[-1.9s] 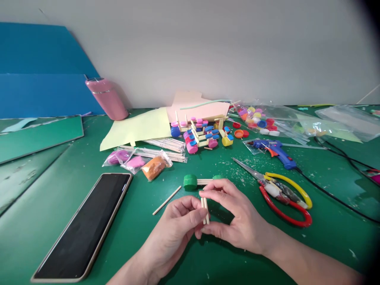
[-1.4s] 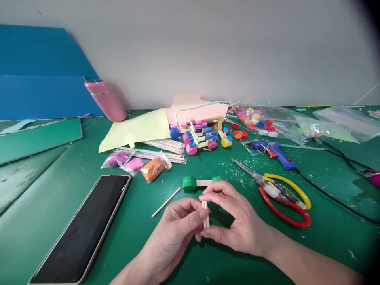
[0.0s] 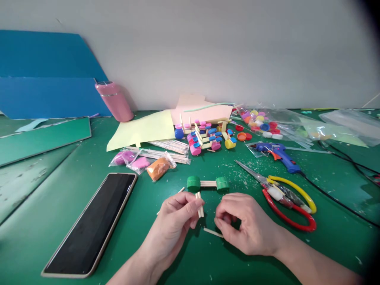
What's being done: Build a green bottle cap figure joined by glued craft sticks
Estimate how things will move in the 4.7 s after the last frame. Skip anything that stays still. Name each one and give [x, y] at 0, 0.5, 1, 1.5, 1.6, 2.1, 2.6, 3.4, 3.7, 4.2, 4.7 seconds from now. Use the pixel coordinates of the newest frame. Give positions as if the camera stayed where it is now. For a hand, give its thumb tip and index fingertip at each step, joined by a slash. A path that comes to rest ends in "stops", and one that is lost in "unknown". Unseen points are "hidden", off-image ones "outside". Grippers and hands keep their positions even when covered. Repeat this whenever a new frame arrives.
bundle of short wooden sticks: [199, 205] [199, 205] [199, 205] [200, 206] [203, 208] [206, 210] [206, 210] [203, 209] [206, 212] stops
short wooden stick: [213, 233] [213, 232] [218, 228] [218, 209] [219, 208] [211, 214] [211, 210] [206, 209] [209, 212] stops
left hand: [202, 199]/[199, 213] [204, 199]/[199, 212] [204, 199]/[199, 212] [206, 200]/[202, 214] [208, 202]/[205, 216] [212, 205]/[207, 218] [211, 204]/[208, 218] [207, 202]/[203, 214] [210, 205]/[205, 218] [211, 206]/[206, 220] [212, 208]/[207, 220]
right hand: [219, 221]/[222, 229] [217, 237]/[218, 235] [228, 231]/[222, 234] [218, 212]/[218, 214] [216, 209]/[219, 208] [208, 216]/[212, 212] [210, 204]/[207, 203] [212, 222]/[206, 195] [209, 235]/[202, 195] [210, 232]/[203, 198] [209, 231]/[202, 200]

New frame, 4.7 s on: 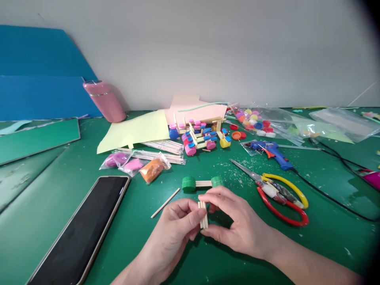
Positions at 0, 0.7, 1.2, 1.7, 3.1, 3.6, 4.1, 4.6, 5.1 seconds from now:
left hand: [207, 209]/[202, 222] [207, 207]/[202, 222] [207, 207]/[205, 220] [208, 207]/[206, 216] [208, 208]/[202, 221] [207, 208]/[202, 220] [208, 207]/[203, 220] [211, 216]/[210, 226] [213, 217]/[211, 230]
right hand: [204, 232]/[197, 201] [204, 236]/[196, 198] [205, 232]/[196, 200] [203, 233]/[198, 195] [202, 231]/[199, 193] [201, 232]/[198, 194] [201, 235]/[198, 194] [214, 221]/[206, 201] [216, 211]/[207, 210]

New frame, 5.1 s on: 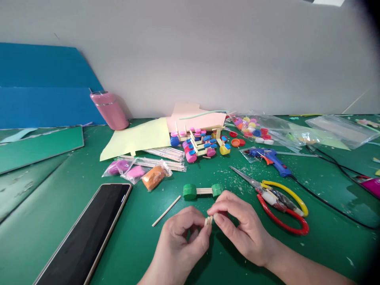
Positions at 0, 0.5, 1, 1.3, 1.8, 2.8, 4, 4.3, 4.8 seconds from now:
left hand: [214, 225]/[212, 238] [209, 219]/[203, 234] [210, 219]/[204, 234] [215, 222]/[207, 236] [208, 216]/[205, 232] [208, 226]/[212, 220] [212, 216]/[217, 223] [213, 216]/[219, 225] [212, 217]/[217, 226]
right hand: [217, 219]/[208, 217] [217, 219]/[205, 214] [216, 219]/[202, 216] [216, 214]/[206, 213] [215, 213]/[209, 220] [214, 213]/[227, 229] [205, 240]/[203, 197] [209, 228]/[203, 196] [210, 227]/[206, 196]

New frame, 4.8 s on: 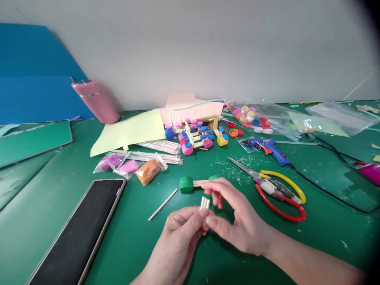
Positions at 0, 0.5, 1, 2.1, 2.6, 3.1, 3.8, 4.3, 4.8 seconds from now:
bundle of short wooden sticks: [204, 209] [210, 223] [214, 225] [199, 212] [199, 214] [200, 214] [201, 219] [198, 214] [199, 215]
left hand: [208, 210]/[213, 219] [215, 216]/[222, 233] [218, 216]/[226, 237] [204, 205]/[211, 211] [204, 207]/[212, 214] [207, 208]/[216, 213] [208, 211]/[214, 224] [204, 206]/[209, 218] [205, 206]/[211, 217]
right hand: [206, 220]/[202, 189] [205, 208]/[215, 219] [210, 212]/[214, 224] [200, 228]/[194, 199] [201, 230]/[195, 204] [201, 231]/[194, 200] [201, 238]/[196, 206] [200, 237]/[195, 197] [202, 228]/[195, 199]

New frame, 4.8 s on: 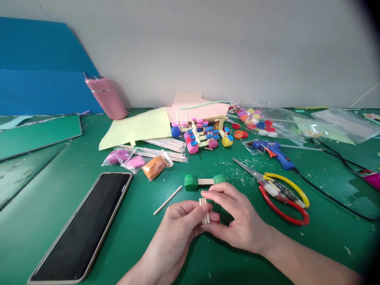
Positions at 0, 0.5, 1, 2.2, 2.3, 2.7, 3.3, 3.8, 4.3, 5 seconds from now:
red and yellow handled scissors: [270, 188] [270, 188] [270, 188] [276, 199] [269, 207] [261, 222] [262, 224] [260, 226] [258, 224] [255, 222]
left hand: [211, 203]/[216, 213] [212, 205]/[218, 217] [211, 200]/[217, 204] [212, 207]/[214, 207] [210, 208]/[214, 208] [207, 214]/[216, 214] [209, 217]/[216, 227] [208, 219]/[216, 229] [204, 219]/[214, 228] [204, 215]/[215, 219]
right hand: [207, 223]/[201, 195] [206, 228]/[199, 199] [206, 219]/[197, 197] [271, 204]/[264, 187] [266, 213]/[257, 187] [257, 249]/[251, 197] [261, 249]/[251, 200] [255, 249]/[252, 213] [254, 237]/[256, 215] [250, 233]/[256, 215]

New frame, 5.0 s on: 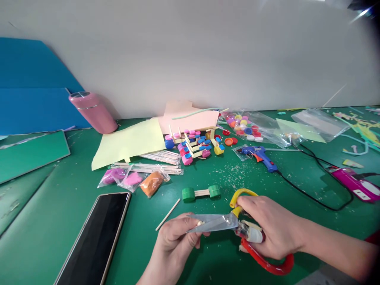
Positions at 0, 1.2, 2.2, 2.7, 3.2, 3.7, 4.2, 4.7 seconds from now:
bundle of short wooden sticks: [199, 225] [197, 227] [191, 220] [186, 218] [189, 216] [191, 216] [188, 213] [184, 210]
red and yellow handled scissors: [246, 230] [244, 232] [237, 230] [233, 230] [234, 229] [236, 230] [234, 230] [233, 228]
left hand: [204, 231]/[213, 234] [199, 233]/[205, 245] [195, 227]/[198, 220] [190, 222]/[194, 222] [190, 221]/[193, 217] [192, 221]/[195, 220] [193, 216]/[197, 214] [189, 207]/[193, 218]
right hand: [242, 238]/[247, 222] [242, 236]/[246, 223] [232, 256]/[238, 227] [228, 258]/[234, 227] [230, 258]/[234, 229] [232, 260]/[236, 232] [232, 256]/[234, 235] [231, 249]/[236, 234]

